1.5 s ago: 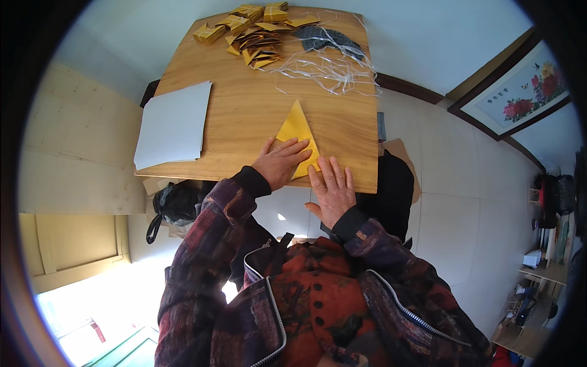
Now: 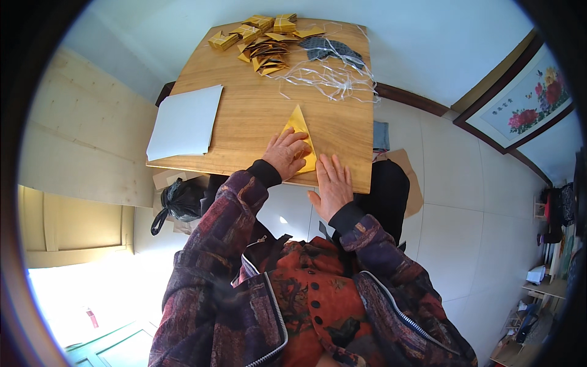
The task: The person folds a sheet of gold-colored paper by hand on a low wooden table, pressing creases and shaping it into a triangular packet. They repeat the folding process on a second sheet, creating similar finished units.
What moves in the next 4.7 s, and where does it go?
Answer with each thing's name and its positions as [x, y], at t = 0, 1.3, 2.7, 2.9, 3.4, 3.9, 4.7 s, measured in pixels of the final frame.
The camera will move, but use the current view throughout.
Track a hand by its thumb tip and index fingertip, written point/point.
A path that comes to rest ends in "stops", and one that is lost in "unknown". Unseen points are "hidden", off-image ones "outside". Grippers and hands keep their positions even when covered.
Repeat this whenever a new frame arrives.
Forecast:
folded gold paper sheet: [302, 138] [289, 172] [282, 182] [278, 180] [279, 178] [281, 179] [286, 178]
left hand: [301, 163]/[306, 151] [293, 193]/[298, 178] [298, 200]/[302, 191] [292, 195]/[297, 185] [294, 192]/[298, 185] [293, 189]/[299, 182] [305, 204]/[306, 190]
right hand: [311, 193]/[319, 162] [311, 199]/[303, 202] [306, 206]/[303, 207] [310, 203]/[306, 203] [311, 198]/[311, 204] stops

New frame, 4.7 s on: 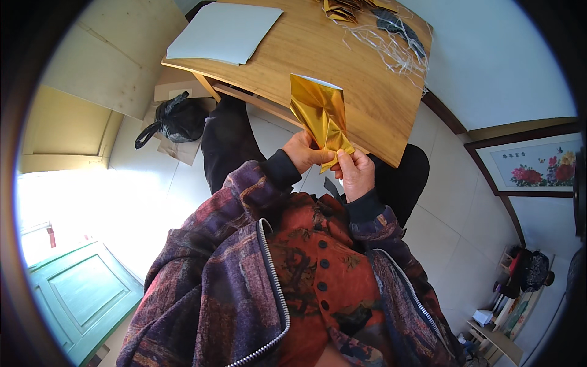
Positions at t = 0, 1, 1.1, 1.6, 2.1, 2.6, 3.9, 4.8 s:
folded gold paper sheet: [322, 121] [317, 118] [317, 117] [319, 123] [330, 129] [328, 127] [309, 122] [325, 135]
left hand: [332, 154]/[336, 141] [327, 146]/[330, 135] [326, 147]/[329, 134] [329, 153]/[333, 140] [335, 148]/[338, 141] [331, 143]/[332, 140] [319, 136]/[319, 134] [325, 149]/[332, 152]
right hand: [340, 150]/[333, 157] [324, 160]/[321, 166] [320, 163]/[318, 169] [344, 148]/[339, 158] [336, 154]/[339, 163] [338, 155]/[336, 162] [328, 162]/[329, 169] [334, 157]/[335, 164]

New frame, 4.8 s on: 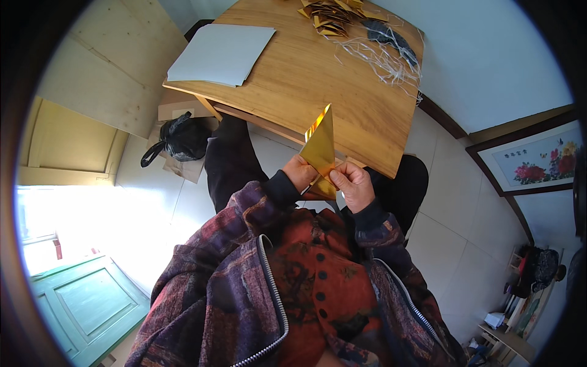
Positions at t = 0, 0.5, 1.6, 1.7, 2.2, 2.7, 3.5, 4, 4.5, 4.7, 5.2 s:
folded gold paper sheet: [321, 151] [340, 144] [352, 150] [355, 141] [356, 139] [357, 140] [357, 138] [357, 131] [356, 132] [358, 133] [357, 137]
left hand: [322, 165]/[330, 167] [329, 180]/[332, 172] [326, 131]/[337, 122] [323, 116]/[337, 105] [347, 129]/[356, 114] [344, 142]/[357, 117] [347, 136]/[358, 116] [345, 138]/[357, 116] [338, 149]/[359, 115] [336, 151]/[358, 115] [345, 139]/[358, 114]
right hand: [331, 172]/[332, 178] [344, 162]/[344, 171] [353, 146]/[358, 140] [357, 139]/[365, 131] [364, 136]/[362, 129] [372, 167]/[366, 152] [365, 171]/[363, 150] [355, 164]/[352, 146] [353, 177]/[349, 155] [352, 181]/[349, 157] [365, 169]/[361, 150]

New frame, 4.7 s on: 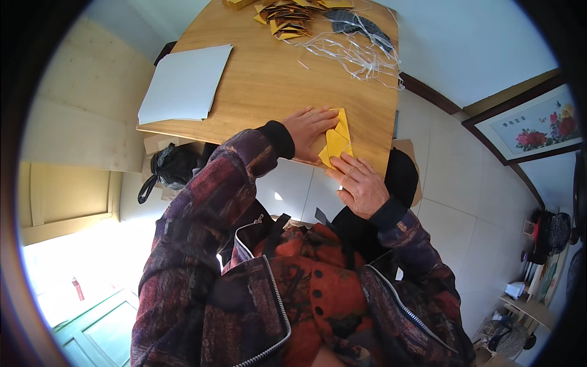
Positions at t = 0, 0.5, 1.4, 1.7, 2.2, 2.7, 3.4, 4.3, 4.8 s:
left hand: [319, 163]/[336, 119] [326, 149]/[335, 119] [320, 156]/[337, 122] [318, 154]/[337, 123] [317, 154]/[337, 122] [317, 150]/[335, 124] [322, 143]/[340, 129] stops
right hand: [339, 193]/[331, 169] [351, 178]/[343, 159] [351, 149]/[355, 152] [348, 142]/[354, 147] [346, 141]/[353, 144] [343, 140]/[353, 144] [343, 137]/[354, 143] [343, 135]/[353, 140] [347, 140]/[353, 140]

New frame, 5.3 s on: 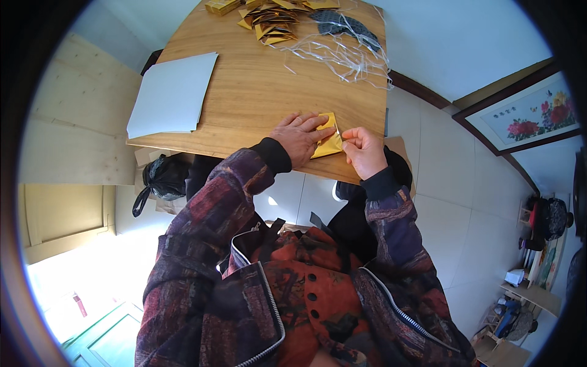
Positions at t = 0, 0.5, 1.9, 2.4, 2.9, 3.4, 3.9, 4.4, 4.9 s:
right hand: [342, 143]/[342, 138] [342, 147]/[345, 141] [321, 185]/[328, 151] [322, 187]/[321, 156] [320, 186]/[319, 155] [322, 187]/[324, 156] [320, 189]/[323, 156] [312, 193]/[318, 160] [312, 190]/[328, 151]

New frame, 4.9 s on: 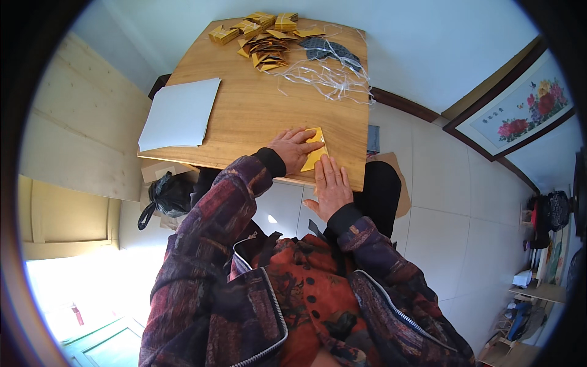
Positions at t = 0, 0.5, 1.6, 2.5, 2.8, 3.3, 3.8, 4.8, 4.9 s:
folded gold paper sheet: [316, 150] [323, 167] [304, 202] [308, 204] [304, 199] [305, 200] [303, 187] [310, 148] [310, 148]
left hand: [307, 153]/[320, 145] [304, 178]/[315, 163] [291, 185]/[300, 185] [298, 189]/[305, 189] [290, 187]/[296, 185] [290, 188]/[295, 188] [290, 175]/[294, 173] [297, 144]/[300, 138] [297, 144]/[300, 138]
right hand: [306, 200]/[318, 163] [334, 180]/[343, 162] [325, 186]/[321, 188] [319, 182]/[323, 186] [314, 185]/[318, 191] [311, 186]/[318, 193] [310, 167]/[315, 169] [321, 159]/[324, 149] [321, 159]/[324, 152]

